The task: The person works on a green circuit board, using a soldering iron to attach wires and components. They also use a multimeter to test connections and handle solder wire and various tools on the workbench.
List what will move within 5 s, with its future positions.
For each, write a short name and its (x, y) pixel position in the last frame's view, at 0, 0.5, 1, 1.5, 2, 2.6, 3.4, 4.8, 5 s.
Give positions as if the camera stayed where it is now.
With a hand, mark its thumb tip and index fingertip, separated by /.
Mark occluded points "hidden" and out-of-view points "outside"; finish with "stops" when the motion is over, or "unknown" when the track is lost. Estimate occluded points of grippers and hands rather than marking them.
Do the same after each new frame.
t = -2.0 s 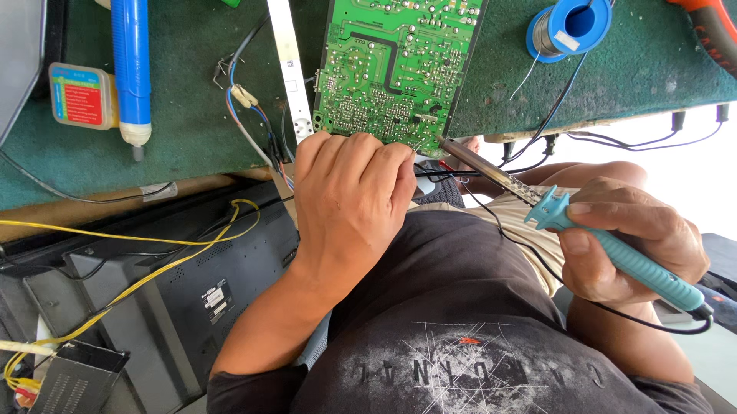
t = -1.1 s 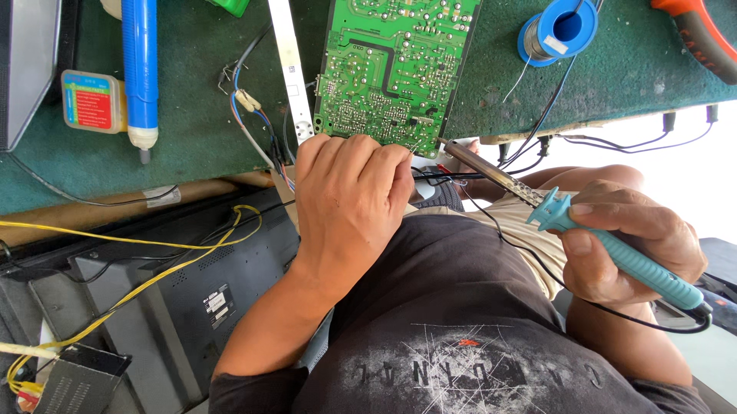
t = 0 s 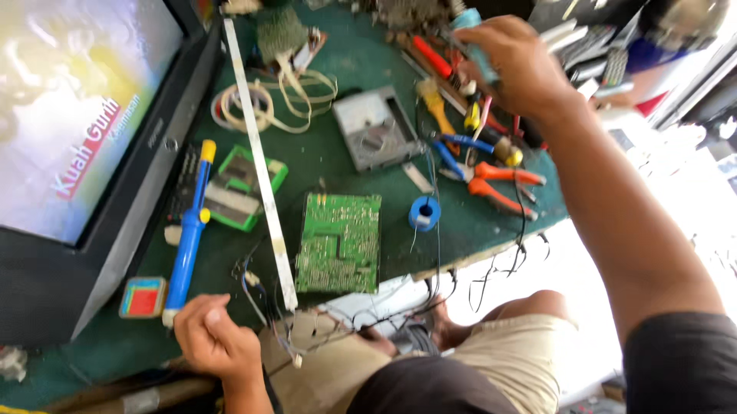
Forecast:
teal soldering iron: (474, 46) (416, 33) (415, 37) (415, 40) stops
left hand: (206, 313)/(226, 300) (209, 323)/(229, 310) (217, 302)/(228, 308) (243, 295)/(237, 285) (224, 298)/(222, 282) (228, 292)/(222, 282) (225, 285)/(222, 282) (225, 300)/(227, 290) (227, 299)/(230, 286)
right hand: (466, 65)/(458, 34) (441, 64)/(417, 41) unknown

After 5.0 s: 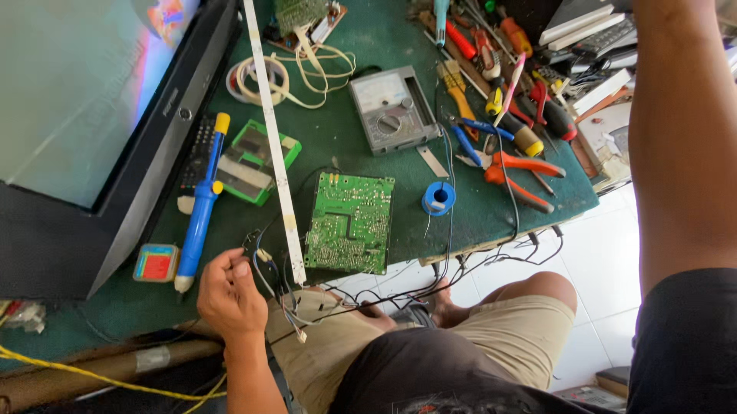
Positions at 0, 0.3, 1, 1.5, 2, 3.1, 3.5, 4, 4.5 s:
long white LED strip: (274, 138) (274, 138) (274, 138) (272, 250) (271, 248) (239, 297) stops
wire harness with white connector: (276, 290) (276, 290) (276, 290) (283, 336) (288, 326) (275, 304) (275, 304) (273, 297) (333, 301)
left hand: (239, 266)/(241, 254) (237, 265)/(239, 254) (257, 291)/(254, 290) (280, 285)/(259, 269) (276, 287)/(258, 273) (240, 314)/(237, 303) (259, 288)/(246, 277) (256, 289)/(249, 271) (306, 313)/(314, 299)

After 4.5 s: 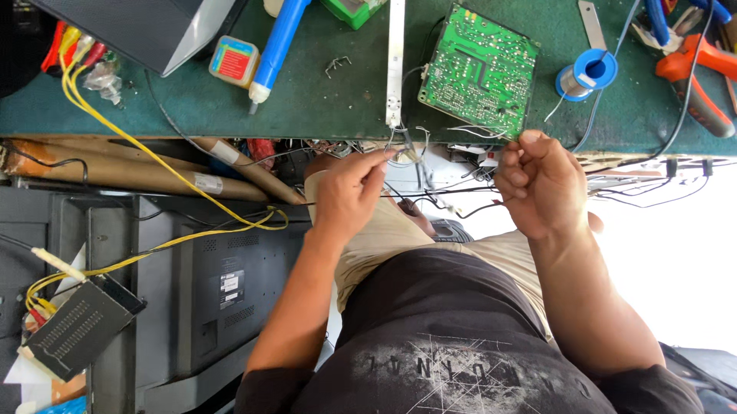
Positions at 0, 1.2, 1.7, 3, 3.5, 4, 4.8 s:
large green circuit board: (479, 71) (494, 76) stops
long white LED strip: (395, 62) (395, 62) (395, 62) (395, 62) (395, 62) outside outside
grey power cord with plug: hidden (481, 152) (481, 152) hidden hidden hidden (449, 180)
wire harness with white connector: (415, 161) (452, 202) (419, 198) (423, 134) stops
left hand: (379, 167)/(392, 154) (455, 200)/(459, 161) (433, 186)/(438, 150) (336, 203)/(358, 196) (400, 75)/(393, 65) (402, 62)/(401, 58) (377, 36)/(372, 22)
right hand: (525, 138)/(516, 145) (450, 204)/(442, 184) (431, 202)/(432, 194) (545, 202)/(549, 193) (512, 203)/(512, 190) (494, 211)/(491, 204) (466, 171)/(471, 173)

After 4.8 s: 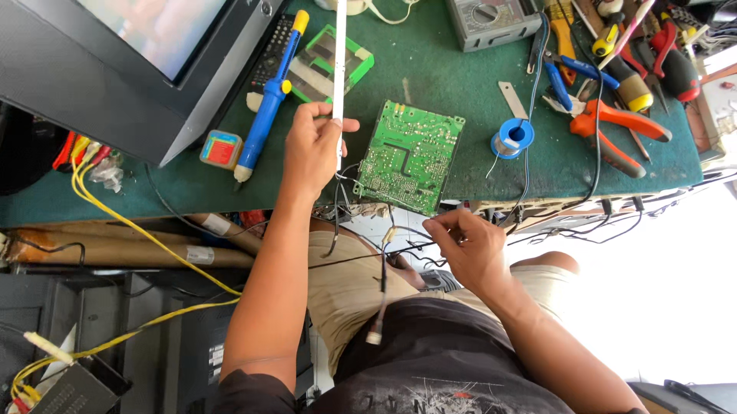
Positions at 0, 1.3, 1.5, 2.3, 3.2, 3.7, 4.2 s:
long white LED strip: (340, 75) (345, 78) (347, 84) (355, 75) stops
grey power cord with plug: (415, 232) (422, 202) (428, 214) (495, 274) (510, 309) (540, 298) (565, 334)
left hand: (337, 121)/(333, 110) (338, 125)/(331, 113) (340, 133)/(334, 123) (422, 251)/(421, 256) (397, 283)/(403, 288) (385, 284)/(367, 295) (388, 265)/(381, 244)
right hand: (426, 223)/(432, 224) (426, 228)/(435, 214) (424, 241)/(436, 228) (576, 294)/(572, 285) (606, 280)/(599, 272) unknown

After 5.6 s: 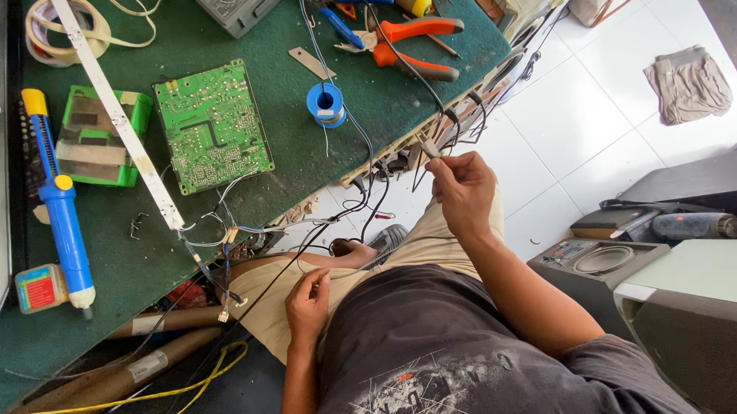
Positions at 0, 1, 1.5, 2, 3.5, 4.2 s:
grey power cord with plug: (431, 149) (415, 144) (435, 137) (459, 133) (344, 181) (344, 181)
left hand: (324, 278)/(327, 271) (323, 278)/(326, 272) (326, 277)/(328, 271) (330, 276)/(332, 270) (356, 284)/(361, 277) (421, 201)/(406, 157)
right hand: (434, 157)/(446, 169) (437, 145)/(442, 147) (436, 144)/(443, 146) (435, 145)/(441, 148) (402, 155)/(408, 153) (395, 83)/(406, 95)

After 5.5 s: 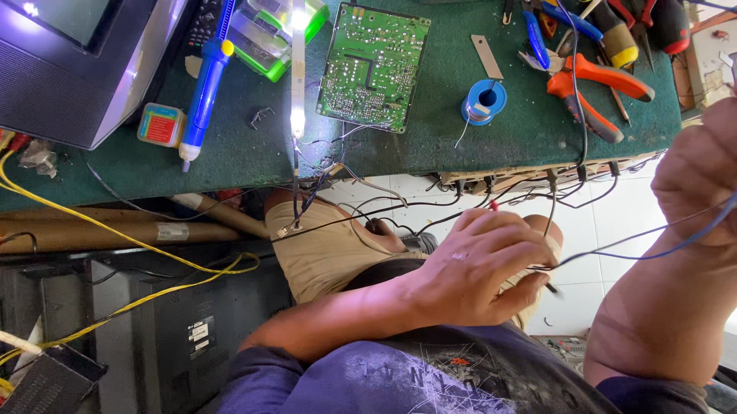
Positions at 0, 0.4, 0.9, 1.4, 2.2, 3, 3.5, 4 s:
red multimeter probe with lead: (493, 208) (510, 264) (468, 248) (470, 259) (487, 259) (481, 227) (478, 222) (491, 155)
black multimeter probe with lead: (549, 286) (503, 267) (467, 253) (469, 263) (486, 263) (475, 239) (463, 235) (359, 211)
left hand: (542, 274)/(552, 249) (507, 276)/(514, 275) (462, 253)/(471, 245) (459, 270)/(466, 261) (484, 264)/(492, 253) (461, 262)/(500, 270) (472, 242)/(486, 218) (374, 206)/(382, 190)
right hand: outside/(726, 91) outside/(712, 103) outside outside outside (456, 244)/(447, 219) (464, 243)/(466, 231) (529, 160)/(512, 160)

